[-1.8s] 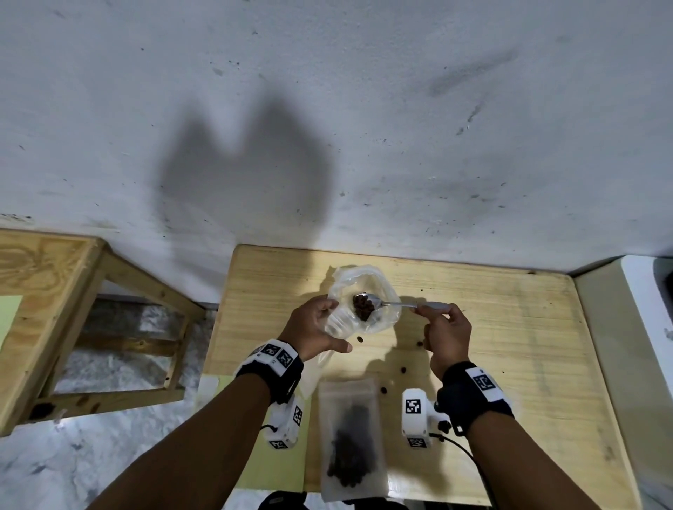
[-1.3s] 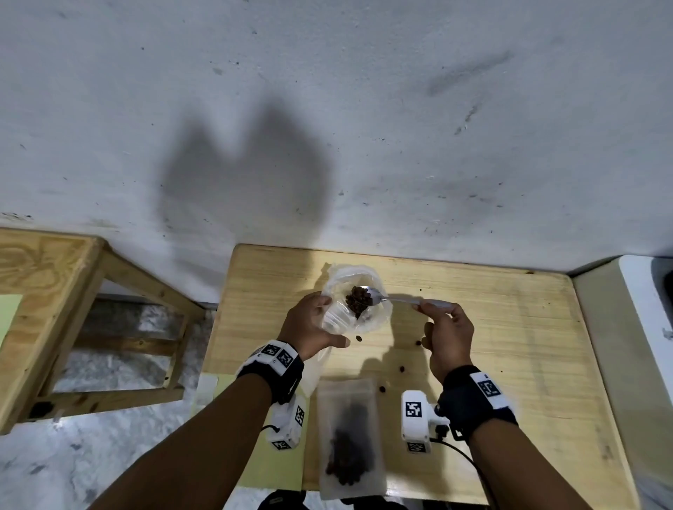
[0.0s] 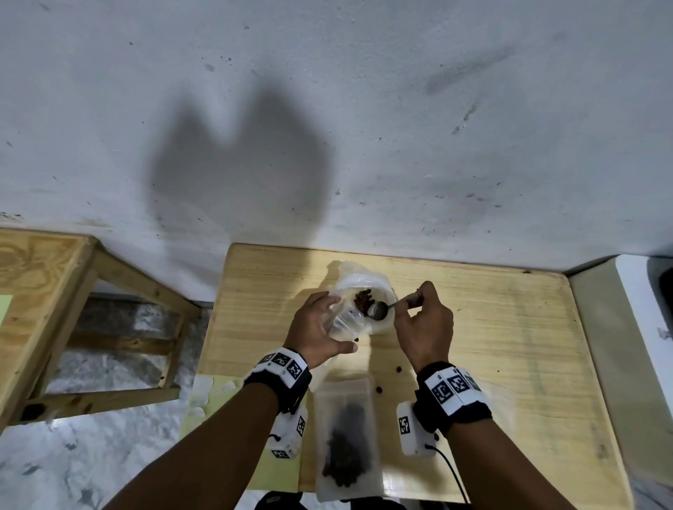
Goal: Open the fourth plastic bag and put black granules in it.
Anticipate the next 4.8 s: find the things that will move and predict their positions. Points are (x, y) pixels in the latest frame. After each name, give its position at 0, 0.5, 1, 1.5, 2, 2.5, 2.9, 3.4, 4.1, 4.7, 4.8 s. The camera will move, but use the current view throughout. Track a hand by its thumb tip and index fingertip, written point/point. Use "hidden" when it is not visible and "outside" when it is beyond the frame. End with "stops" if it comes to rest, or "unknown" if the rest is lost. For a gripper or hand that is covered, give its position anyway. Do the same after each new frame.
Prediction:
metal spoon: (394, 305) (390, 312) (392, 305) (393, 300) (404, 295) (387, 322) stops
translucent zip bag: (343, 326) (340, 327) (336, 326) (334, 326) (332, 329) (323, 333) (346, 343) (360, 346) (363, 351) (362, 368) (361, 382)
left hand: (361, 351)/(342, 303) (356, 347)/(338, 303) (355, 341)/(332, 299) (353, 344)/(330, 300) (356, 345)/(332, 301) (342, 347)/(314, 300) (370, 359)/(342, 297) (341, 297)/(342, 308) (347, 301)/(354, 308) (337, 346)/(333, 317) (335, 368)/(340, 351)
right hand: (405, 302)/(411, 304) (405, 314)/(418, 322) (406, 314)/(418, 319) (418, 299)/(437, 309) (430, 293)/(441, 307) (401, 329)/(417, 320) (348, 341)/(352, 333) (389, 310)/(403, 282) (396, 309)/(406, 319) (384, 357)/(384, 327) (382, 374)/(378, 347)

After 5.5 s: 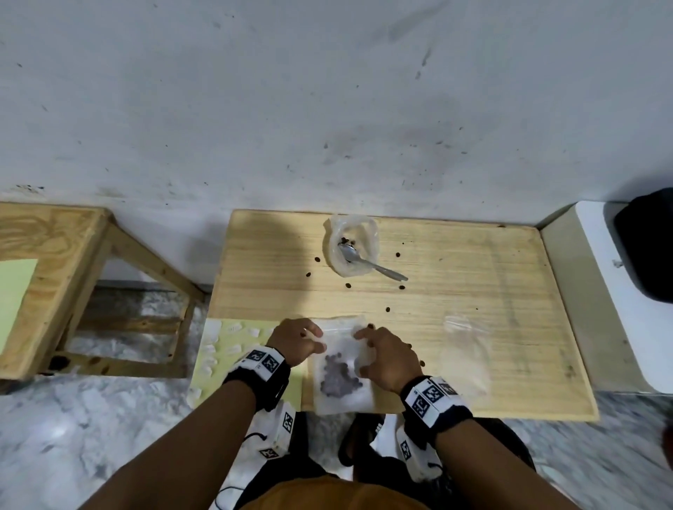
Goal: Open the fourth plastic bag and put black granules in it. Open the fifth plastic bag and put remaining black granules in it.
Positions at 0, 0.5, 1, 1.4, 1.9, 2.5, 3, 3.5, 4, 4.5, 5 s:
translucent zip bag: (467, 358) (467, 358) (466, 353) (470, 354) (440, 320) (355, 279) (339, 284) (347, 276) (346, 275) (341, 276) (336, 271)
left hand: (325, 345)/(320, 338) (424, 333)/(421, 333) (463, 339)/(458, 335) (455, 350)/(468, 344) (427, 301)/(438, 298) (345, 281)/(344, 274) (330, 269)/(328, 286) (335, 274)/(324, 291) (356, 312)/(338, 236) (353, 312)/(336, 239) (342, 300)/(329, 253)
right hand: (359, 371)/(354, 337) (458, 347)/(474, 332) (475, 366)/(495, 356) (469, 366)/(483, 354) (457, 327)/(465, 314) (376, 293)/(375, 293) (340, 285)/(342, 286) (357, 272)/(366, 275) (354, 271)/(365, 267) (360, 270)/(347, 265) (360, 270)/(356, 268)

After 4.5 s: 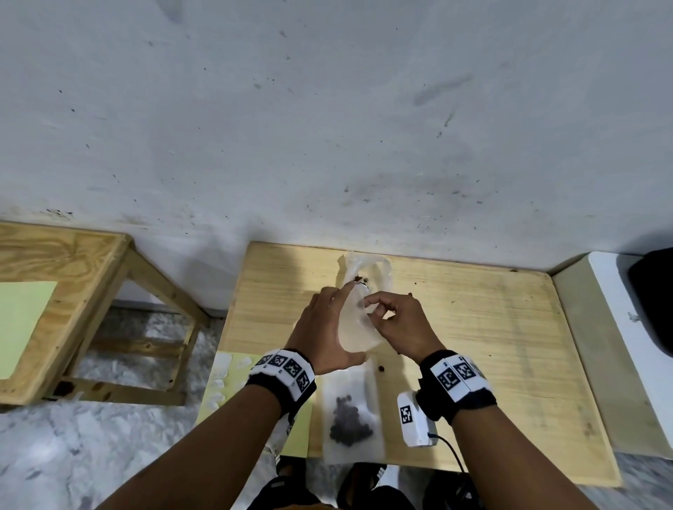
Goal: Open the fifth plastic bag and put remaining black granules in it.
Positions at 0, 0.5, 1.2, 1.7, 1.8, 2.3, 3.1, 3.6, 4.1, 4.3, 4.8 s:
metal spoon: (371, 299) (371, 299) (390, 314) (398, 282) (396, 281) (388, 284) (390, 304) (390, 300) (386, 302) (387, 300) (390, 295)
translucent zip bag: (357, 320) (351, 314) (350, 313) (339, 314) (339, 314) (341, 314) (345, 318) (343, 324) stops
left hand: (368, 357)/(354, 282) (356, 342)/(345, 293) (376, 313)/(362, 280) (359, 309)/(350, 287) (360, 309)/(347, 284) (363, 316)/(343, 281) (364, 323)/(348, 285) (362, 318)/(352, 295) (363, 318)/(357, 302) stops
right hand: (376, 313)/(363, 308) (376, 313)/(371, 311) (399, 316)/(405, 318) (412, 279)/(418, 285) (410, 278)/(418, 284) (400, 276)/(407, 280) (409, 283)/(413, 295) (408, 296)/(412, 303) (393, 300)/(404, 311) (396, 303)/(404, 309) (404, 295)/(415, 303)

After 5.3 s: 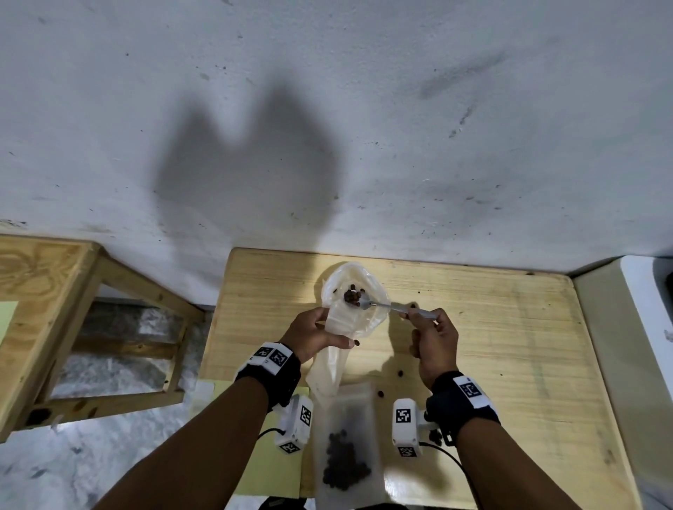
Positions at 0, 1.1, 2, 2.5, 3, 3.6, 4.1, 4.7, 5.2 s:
metal spoon: (391, 306) (384, 313) (381, 303) (394, 303) (390, 310) (390, 305) (390, 312) (382, 324) (389, 319)
left hand: (353, 346)/(346, 320) (355, 356)/(337, 314) (353, 348)/(336, 304) (355, 346)/(335, 302) (353, 355)/(336, 309) (352, 354)/(335, 309) (353, 353)/(337, 309) (356, 353)/(340, 309) (352, 349)/(333, 305)
right hand: (410, 313)/(423, 324) (400, 309)/(418, 320) (388, 306)/(399, 316) (402, 310)/(409, 320) (401, 319)/(410, 334) (406, 315)/(413, 328) (401, 318)/(407, 331) (391, 333)/(405, 352) (401, 328)/(423, 348)

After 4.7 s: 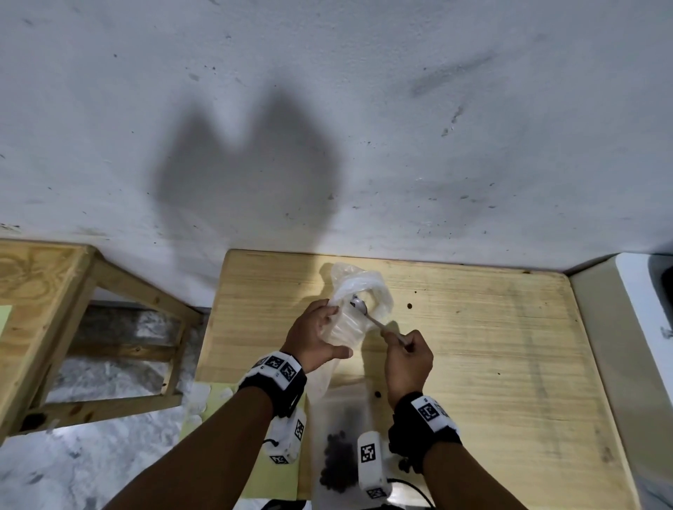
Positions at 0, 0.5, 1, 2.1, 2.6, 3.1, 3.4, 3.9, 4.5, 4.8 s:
metal spoon: (379, 324) (385, 319) (397, 312) (379, 309) (390, 308) (390, 317) (392, 316) (389, 320) (381, 326) (381, 326)
round plastic container with liner: (361, 297) (356, 295) (355, 295) (353, 302) (358, 303) (360, 305) (360, 307) (362, 310) (355, 302) (352, 301)
left hand: (352, 354)/(337, 309) (349, 350)/(330, 306) (351, 353)/(330, 307) (349, 358)/(332, 315) (347, 355)/(332, 312) (348, 359)/(332, 315) (348, 359)/(334, 315) (348, 361)/(335, 317) (351, 363)/(341, 324) (344, 358)/(336, 326)
right hand: (388, 333)/(402, 352) (398, 328)/(419, 348) (423, 323)/(443, 338) (390, 320)/(396, 328) (402, 314)/(413, 324) (397, 322)/(409, 331) (406, 319)/(414, 329) (403, 319)/(411, 325) (386, 333)/(400, 349) (386, 333)/(402, 348)

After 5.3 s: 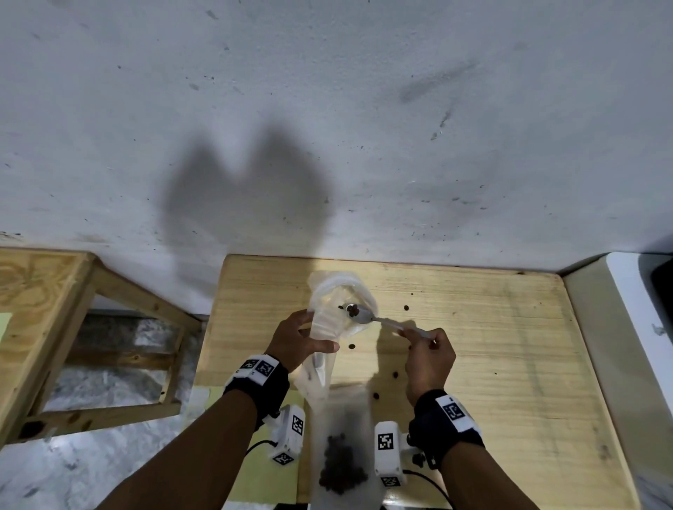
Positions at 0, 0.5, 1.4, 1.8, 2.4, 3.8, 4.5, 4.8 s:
metal spoon: (389, 323) (386, 319) (386, 322) (396, 309) (370, 289) hidden hidden hidden
translucent zip bag: (322, 355) (324, 358) (321, 355) (320, 352) (322, 351) (349, 346) (367, 352) (368, 349)
round plastic container with liner: (344, 301) (349, 303) (345, 298) (343, 292) (345, 290) (361, 280) stops
left hand: (338, 350)/(321, 315) (344, 356)/(327, 318) (339, 348)/(323, 311) (341, 345)/(324, 308) (349, 346)/(331, 307) (333, 309)/(326, 306) (351, 310)/(356, 322) (351, 302)/(359, 312)
right hand: (406, 330)/(419, 342) (401, 321)/(408, 331) (398, 329)/(412, 345) (415, 317)/(427, 331) (385, 285)/(394, 287) (366, 313)/(371, 293) (384, 317)/(395, 319) (385, 314)/(393, 321)

